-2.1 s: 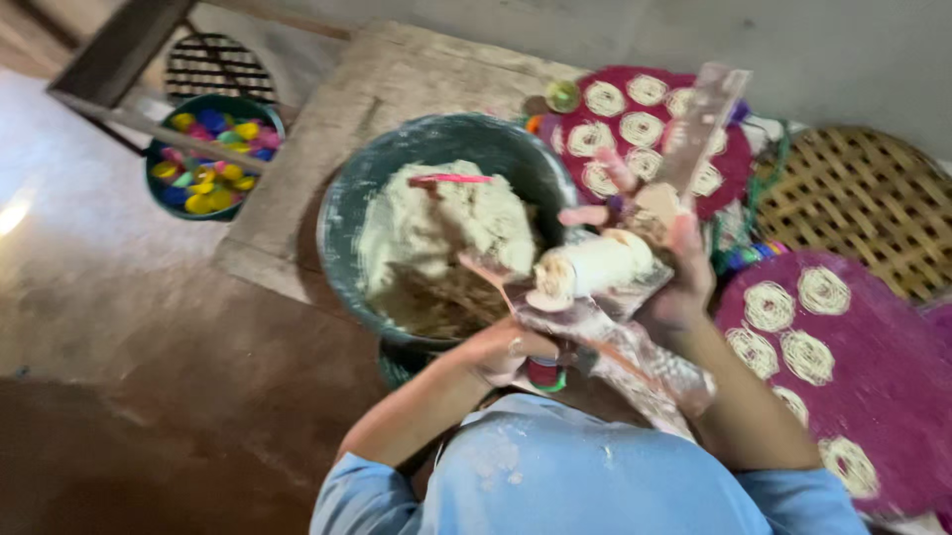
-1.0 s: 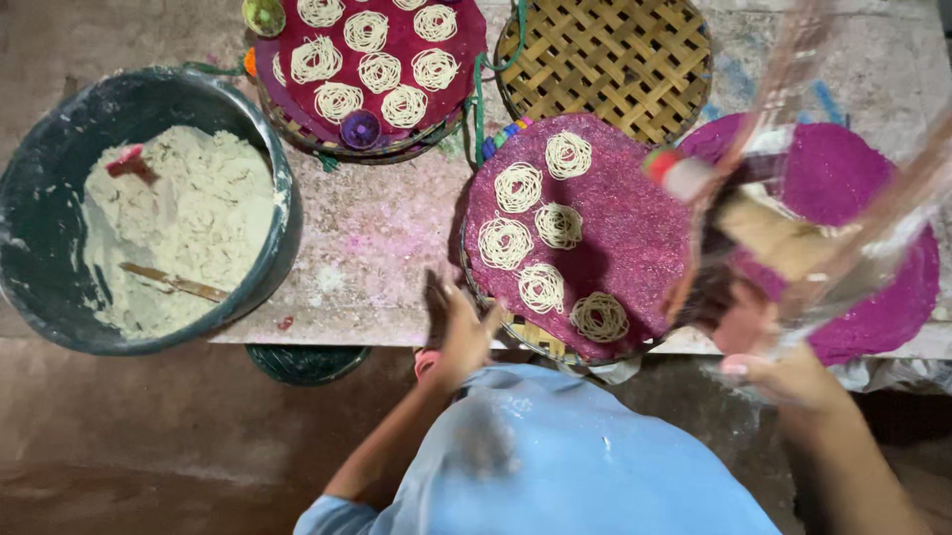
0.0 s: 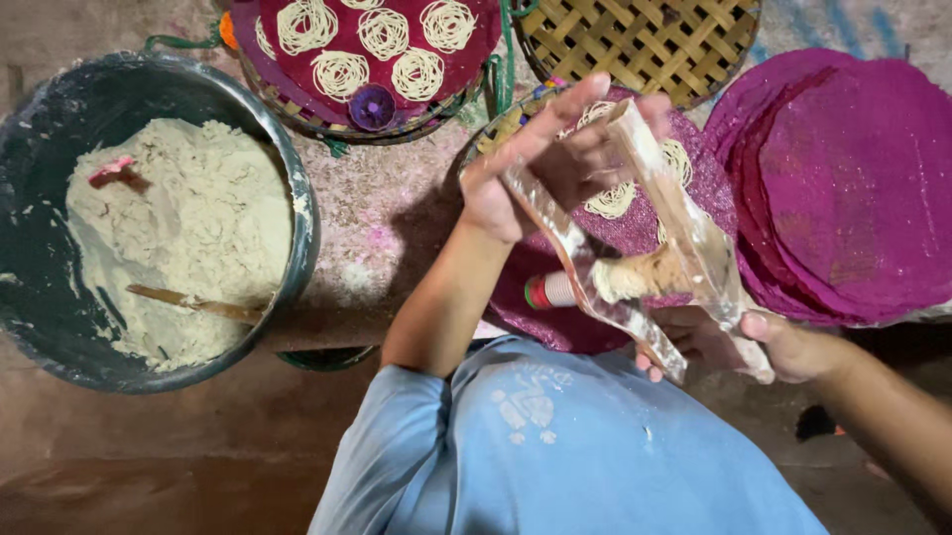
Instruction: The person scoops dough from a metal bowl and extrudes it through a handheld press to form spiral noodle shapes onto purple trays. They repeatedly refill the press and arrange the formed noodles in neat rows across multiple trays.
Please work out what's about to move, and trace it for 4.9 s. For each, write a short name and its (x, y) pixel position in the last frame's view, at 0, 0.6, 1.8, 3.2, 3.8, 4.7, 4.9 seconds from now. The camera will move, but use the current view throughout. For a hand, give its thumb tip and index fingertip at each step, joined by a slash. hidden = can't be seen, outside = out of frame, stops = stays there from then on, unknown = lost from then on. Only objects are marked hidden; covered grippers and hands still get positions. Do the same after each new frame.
wooden noodle press: (640, 275) (623, 203) (623, 172) (693, 242) (712, 222) (631, 228) (582, 230)
left hand: (498, 184)/(606, 78) (488, 117)/(521, 64) (529, 100)/(553, 99) (597, 128)/(618, 131) (609, 102)/(638, 109) (468, 177)/(541, 132) (419, 166)/(478, 144)
right hand: (751, 319)/(638, 314) (737, 225)/(705, 260) (707, 207)/(668, 234) (766, 279)/(727, 324) (774, 254)/(754, 292) (714, 269)/(667, 296) (654, 243)/(640, 290)

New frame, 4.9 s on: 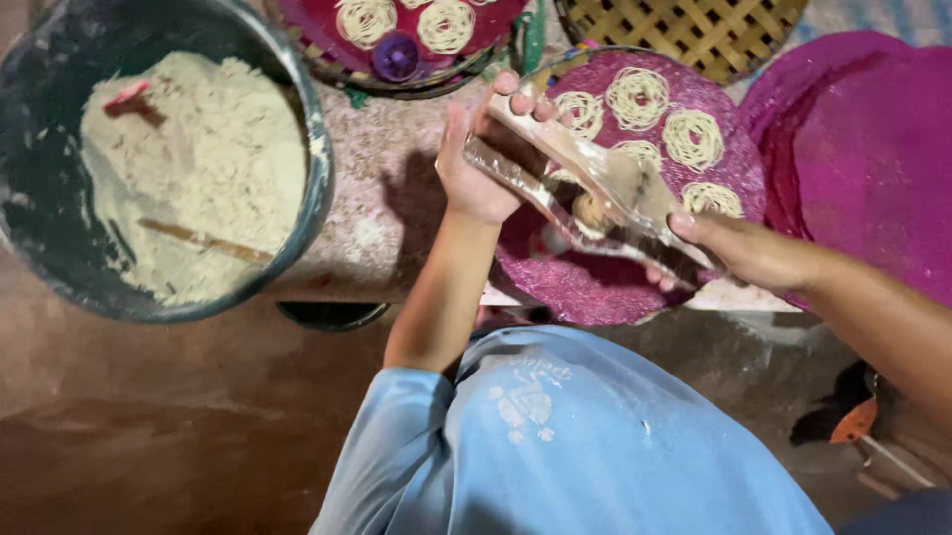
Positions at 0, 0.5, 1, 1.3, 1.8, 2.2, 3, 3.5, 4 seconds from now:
wooden noodle press: (602, 193) (566, 165) (561, 154) (564, 149) (607, 178) (624, 221) (633, 225) (626, 203) (605, 236)
left hand: (441, 106)/(505, 87) (417, 92)/(450, 98) (409, 84)/(447, 86) (467, 111)/(511, 125) (492, 208)/(483, 154) (486, 125)/(528, 149) (502, 143)/(536, 164) (544, 179)/(567, 182) (580, 278)/(570, 220)
right hand: (675, 215)/(654, 266) (632, 187)/(640, 206) (631, 171)/(631, 188) (626, 173)/(614, 186) (694, 215)/(656, 231) (687, 246)/(680, 248) (695, 239)/(696, 251) (698, 232)/(685, 238) (692, 288)/(645, 274)

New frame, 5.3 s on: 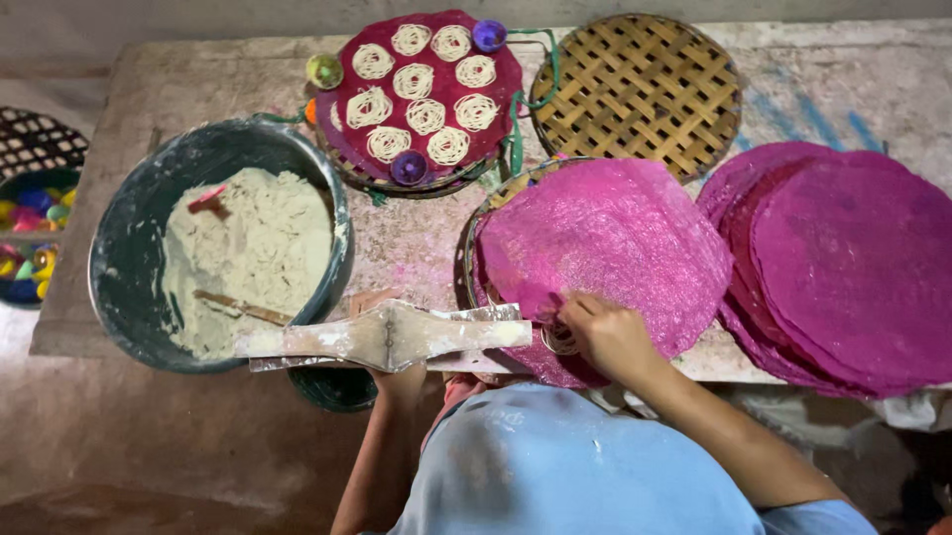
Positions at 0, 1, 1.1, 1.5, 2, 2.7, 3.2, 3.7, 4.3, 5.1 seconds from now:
wooden noodle press: (387, 337) (552, 236) (547, 259) (521, 259) (525, 259) (530, 217) (563, 184) (452, 140) (176, 379) (178, 310)
left hand: (416, 315)/(401, 298) (438, 238)/(470, 175) (421, 188)/(457, 183) (420, 203)/(439, 222) (427, 205)/(442, 226) (465, 219)/(492, 218) (419, 328)/(394, 282) (131, 379)/(189, 316) (203, 369)/(202, 333) (155, 362)/(189, 351)
right hand: (565, 315)/(567, 306) (622, 262)/(612, 301) (619, 267)/(618, 312) (566, 268)/(588, 290) (572, 265)/(589, 282) (583, 232)/(598, 248) (628, 215)/(614, 244) (519, 175)/(492, 221) (227, 366)/(194, 312) (238, 197)/(214, 203)

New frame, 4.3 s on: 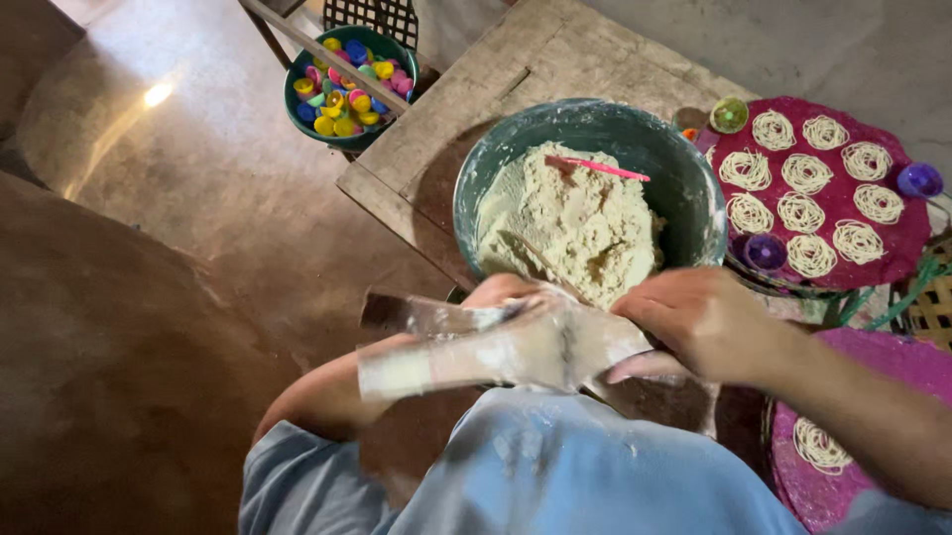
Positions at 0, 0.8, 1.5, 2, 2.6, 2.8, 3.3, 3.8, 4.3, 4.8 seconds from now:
wooden noodle press: (543, 342) (557, 275) (543, 245) (473, 210) (464, 199) (462, 195) (494, 201) (525, 228) (506, 168) (512, 161)
wooden spatula: (524, 253) (524, 253) (524, 253) (564, 260) (581, 239) (587, 231) (607, 205) (568, 247) (562, 253) (571, 230)
left hand: (559, 345)/(574, 313) (499, 300)/(525, 308) (533, 280)/(544, 263) (495, 223)/(493, 216) (488, 214)/(485, 206) (486, 214)/(486, 207) (515, 219)/(498, 175) (528, 252)/(533, 219) (527, 200)/(519, 153) (529, 177)/(513, 128)
right hand: (621, 375)/(620, 307) (699, 226)/(686, 222) (674, 239)/(619, 241) (588, 290)/(596, 277) (571, 213)/(570, 213) (559, 238)/(548, 227) (641, 213)/(628, 217) (621, 264)/(598, 243) (593, 279)/(582, 244) (599, 255)/(591, 236)

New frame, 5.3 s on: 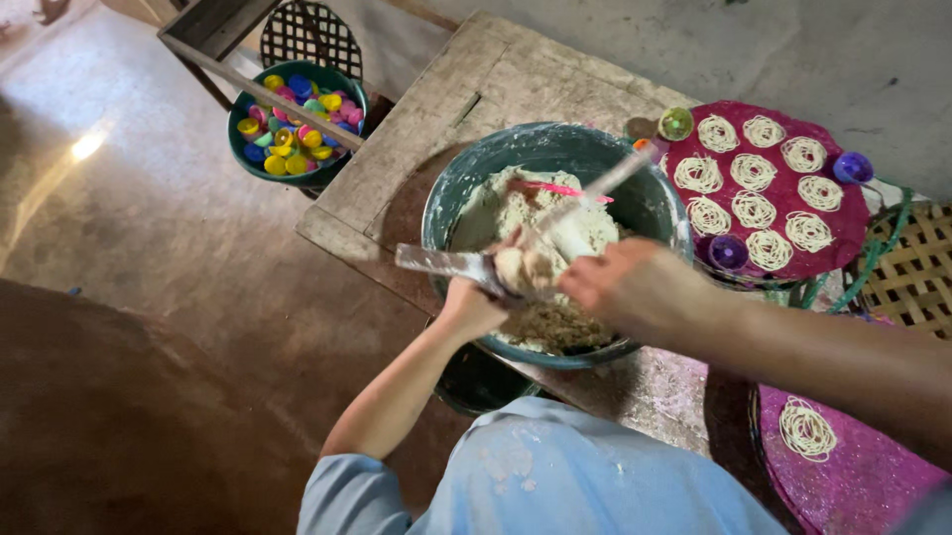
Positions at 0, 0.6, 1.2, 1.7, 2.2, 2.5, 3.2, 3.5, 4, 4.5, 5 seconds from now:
wooden noodle press: (513, 260) (495, 243) (490, 242) (484, 221) (485, 206) (433, 185) (803, 366) outside outside outside (885, 486)
wooden spatula: (553, 285) (557, 257) (557, 251) (566, 217) (559, 238) (577, 296) (558, 325) stops
woven tray with purple liner: hidden hidden hidden hidden hidden hidden hidden hidden outside (818, 445) (915, 470)
purple mesh sheet: (848, 453) (848, 453) (848, 453) (848, 453) (848, 453) (848, 453) (848, 453) (848, 453) (848, 453) (847, 450) (951, 465)
left hand: (522, 298)/(514, 234) (511, 256)/(482, 191) (508, 255)/(506, 208) (497, 224)/(498, 192) (509, 231)/(498, 177) (455, 205)/(428, 161) (700, 397)/(729, 365) outside/(907, 472) outside (724, 359)/(722, 326) (800, 351)/(830, 334)
right hand: (602, 293)/(579, 280) (633, 266)/(609, 254) (651, 248)/(651, 246) (582, 245)/(574, 219) (577, 265)/(566, 242) (599, 327)/(580, 270) outside/(910, 254) outside outside outside outside

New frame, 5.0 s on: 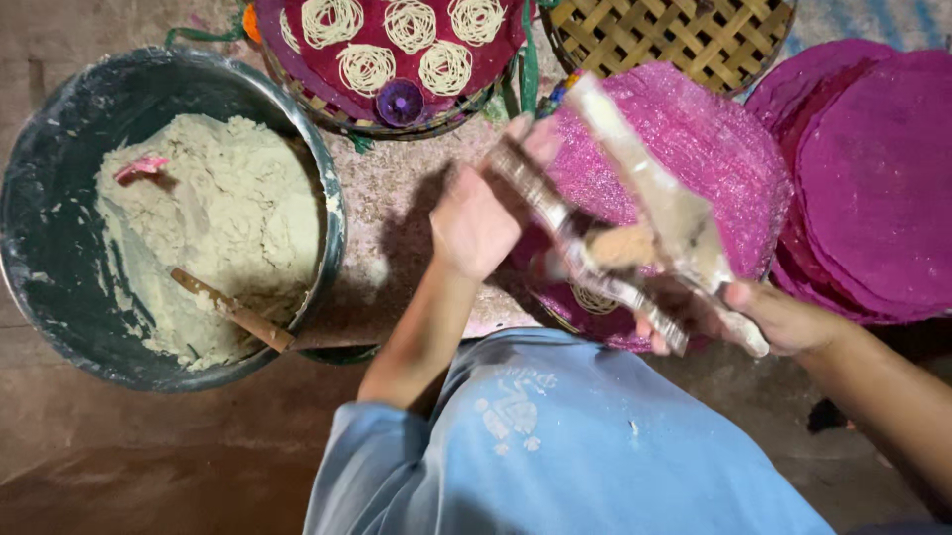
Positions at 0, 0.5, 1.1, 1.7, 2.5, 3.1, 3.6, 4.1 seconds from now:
wooden noodle press: (632, 238) (651, 224) (626, 189) (624, 175) (620, 206) (626, 130) (631, 112) (622, 100)
left hand: (469, 179)/(515, 126) (517, 154)/(547, 101) (462, 109)/(501, 89) (468, 70)/(522, 51) (462, 120)/(532, 52) (483, 43)/(512, 45) (493, 31)/(515, 28) (537, 86)/(564, 81)
right hand: (746, 297)/(670, 302) (758, 243)/(714, 275) (692, 223)/(698, 244) (697, 207)/(677, 241) (714, 224)/(679, 263) (687, 149)/(689, 195) (692, 131)/(702, 174) (693, 122)/(682, 152)

